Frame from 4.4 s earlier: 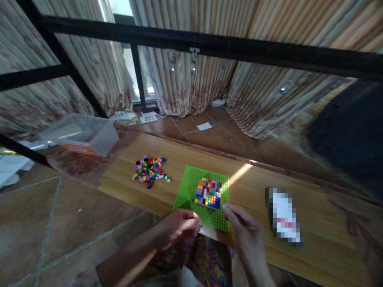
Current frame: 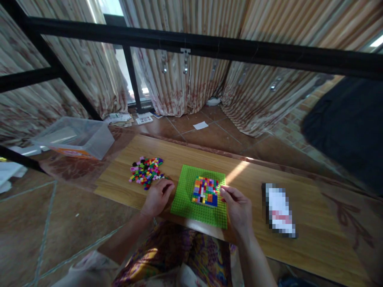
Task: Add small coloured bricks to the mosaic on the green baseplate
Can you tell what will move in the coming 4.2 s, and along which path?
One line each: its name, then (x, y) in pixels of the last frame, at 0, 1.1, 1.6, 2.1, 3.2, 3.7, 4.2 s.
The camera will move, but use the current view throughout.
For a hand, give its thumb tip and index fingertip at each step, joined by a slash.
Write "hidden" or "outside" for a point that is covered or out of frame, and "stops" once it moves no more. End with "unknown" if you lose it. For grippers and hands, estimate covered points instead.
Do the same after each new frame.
small pink brick: hidden hidden hidden (194, 215) (199, 187) stops
left hand: (173, 186)/(174, 187) (173, 187)/(174, 189) (172, 187)/(173, 188) (197, 213)/(195, 222) (186, 200)/(189, 191) stops
right hand: (221, 190)/(221, 188) (215, 186)/(216, 184) (224, 190)/(223, 193) (195, 220)/(190, 215) (201, 187)/(198, 187) (202, 186)/(201, 184) (201, 189)/(199, 185)

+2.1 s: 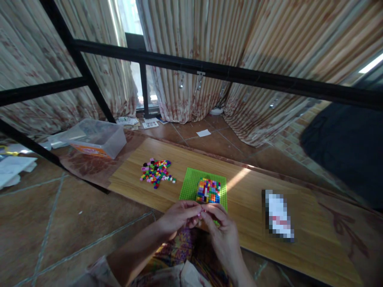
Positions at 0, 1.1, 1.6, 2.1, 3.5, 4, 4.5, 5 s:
small pink brick: (202, 210) (206, 187) (207, 186) (205, 187) hidden hidden hidden hidden
small black brick: hidden hidden hidden hidden (206, 205) (212, 190) (207, 186) hidden
left hand: (206, 208)/(203, 216) (194, 198)/(196, 191) (197, 200)/(199, 191) (195, 200)/(197, 193) (206, 203)/(205, 201) (198, 199)/(197, 187) (201, 205)/(201, 184) (201, 204)/(201, 185)
right hand: (204, 214)/(199, 210) (207, 187)/(204, 187) (209, 187)/(207, 186) (207, 189)/(205, 186) (213, 212)/(208, 209) (215, 191)/(213, 191) (211, 189)/(207, 186) (212, 192)/(210, 188)

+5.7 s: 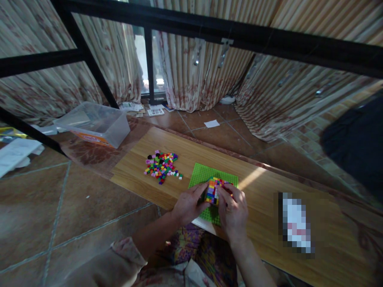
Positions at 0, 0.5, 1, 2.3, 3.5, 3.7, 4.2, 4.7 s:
small green brick: hidden hidden hidden hidden (218, 231) (230, 225) (241, 205) (231, 188)
left hand: (209, 205)/(211, 184) (209, 205)/(211, 183) (203, 201)/(207, 184) (163, 188)/(167, 171) (206, 215)/(202, 218) (204, 200)/(201, 201) (196, 184)/(197, 184) (194, 182)/(196, 183)
right hand: (220, 194)/(216, 189) (235, 200)/(234, 190) (224, 219)/(222, 207) (177, 164)/(175, 166) (217, 233)/(214, 222) (235, 230)/(228, 222) (245, 209)/(240, 205) (235, 191)/(232, 188)

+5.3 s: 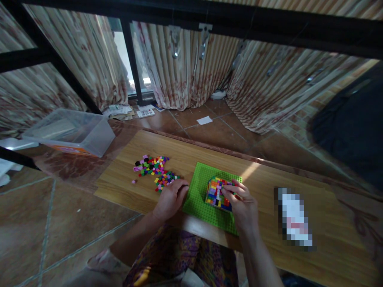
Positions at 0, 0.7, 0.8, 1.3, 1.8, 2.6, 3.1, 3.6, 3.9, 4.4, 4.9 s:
left hand: (187, 188)/(189, 188) (188, 189)/(190, 189) (188, 189)/(190, 189) (187, 188)/(190, 187) (211, 212)/(219, 201) (192, 204)/(197, 196) (169, 198)/(173, 192) (167, 198)/(171, 191) (164, 198)/(167, 191) (161, 199)/(166, 192) (159, 202)/(165, 196)
right hand: (224, 190)/(225, 188) (224, 186)/(221, 189) (223, 186)/(221, 188) (224, 189)/(224, 185) (217, 221)/(210, 210) (231, 195)/(228, 190) (226, 190)/(225, 187) unknown

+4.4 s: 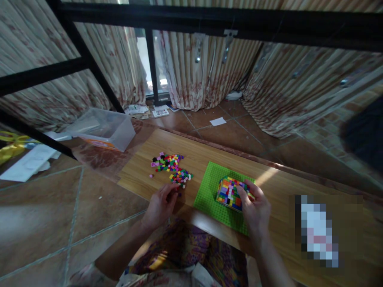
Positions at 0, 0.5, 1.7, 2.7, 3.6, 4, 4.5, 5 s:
left hand: (175, 194)/(179, 187) (173, 196)/(179, 191) (180, 191)/(182, 190) (180, 192)/(182, 190) (211, 215)/(210, 204) (231, 236)/(226, 216) (234, 219)/(231, 210) (219, 194)/(220, 189)
right hand: (240, 187)/(244, 182) (183, 201)/(180, 197) (243, 193)/(236, 187) (243, 199)/(239, 191) (224, 226)/(217, 214) (228, 239)/(221, 228) (250, 217)/(244, 210) (243, 194)/(243, 191)

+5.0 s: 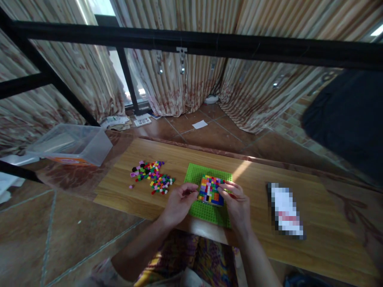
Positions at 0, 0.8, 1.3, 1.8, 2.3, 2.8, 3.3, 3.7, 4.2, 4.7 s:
small red brick: hidden hidden hidden hidden hidden (208, 221) (214, 219) (225, 192) (222, 188) (221, 188)
left hand: (198, 194)/(200, 189) (193, 190)/(195, 183) (152, 195)/(155, 194) (192, 208)/(195, 208) (211, 220)/(208, 215) (215, 224)/(210, 217) (214, 222)/(209, 216) (199, 203)/(200, 197) (194, 201)/(197, 199) (194, 202)/(196, 200)
right hand: (220, 189)/(221, 187) (220, 188)/(222, 181) (228, 195)/(231, 188) (213, 218)/(210, 210) (207, 228)/(200, 215) (213, 227)/(205, 222) (219, 224)/(213, 218) (228, 194)/(224, 192) (223, 191)/(222, 189) (224, 191)/(225, 187)

